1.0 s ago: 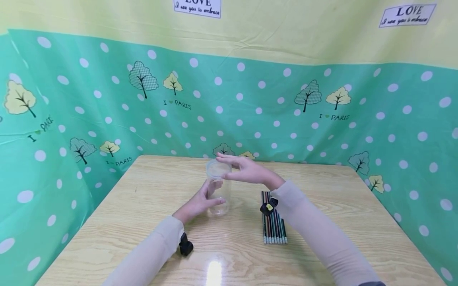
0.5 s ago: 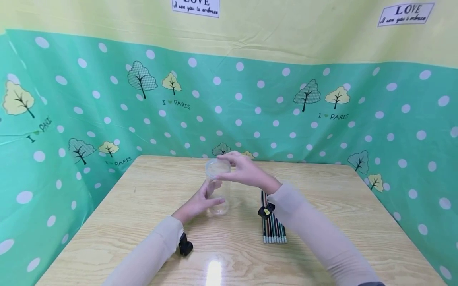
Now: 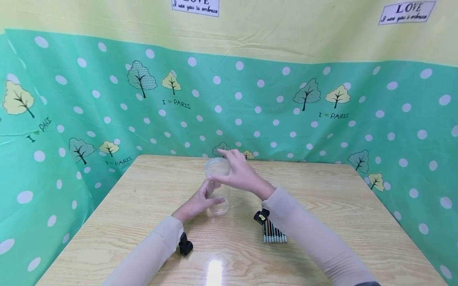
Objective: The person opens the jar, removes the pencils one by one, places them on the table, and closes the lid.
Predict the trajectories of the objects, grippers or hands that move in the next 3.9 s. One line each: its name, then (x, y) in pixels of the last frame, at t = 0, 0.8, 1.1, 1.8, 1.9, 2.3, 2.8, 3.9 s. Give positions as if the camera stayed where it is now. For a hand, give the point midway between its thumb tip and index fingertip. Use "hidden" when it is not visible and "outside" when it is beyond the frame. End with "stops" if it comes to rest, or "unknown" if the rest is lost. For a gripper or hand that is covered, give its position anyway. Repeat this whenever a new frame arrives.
right hand: (211, 163) (213, 166) (213, 166) (211, 168) (211, 168) (210, 169) (215, 169) (255, 182)

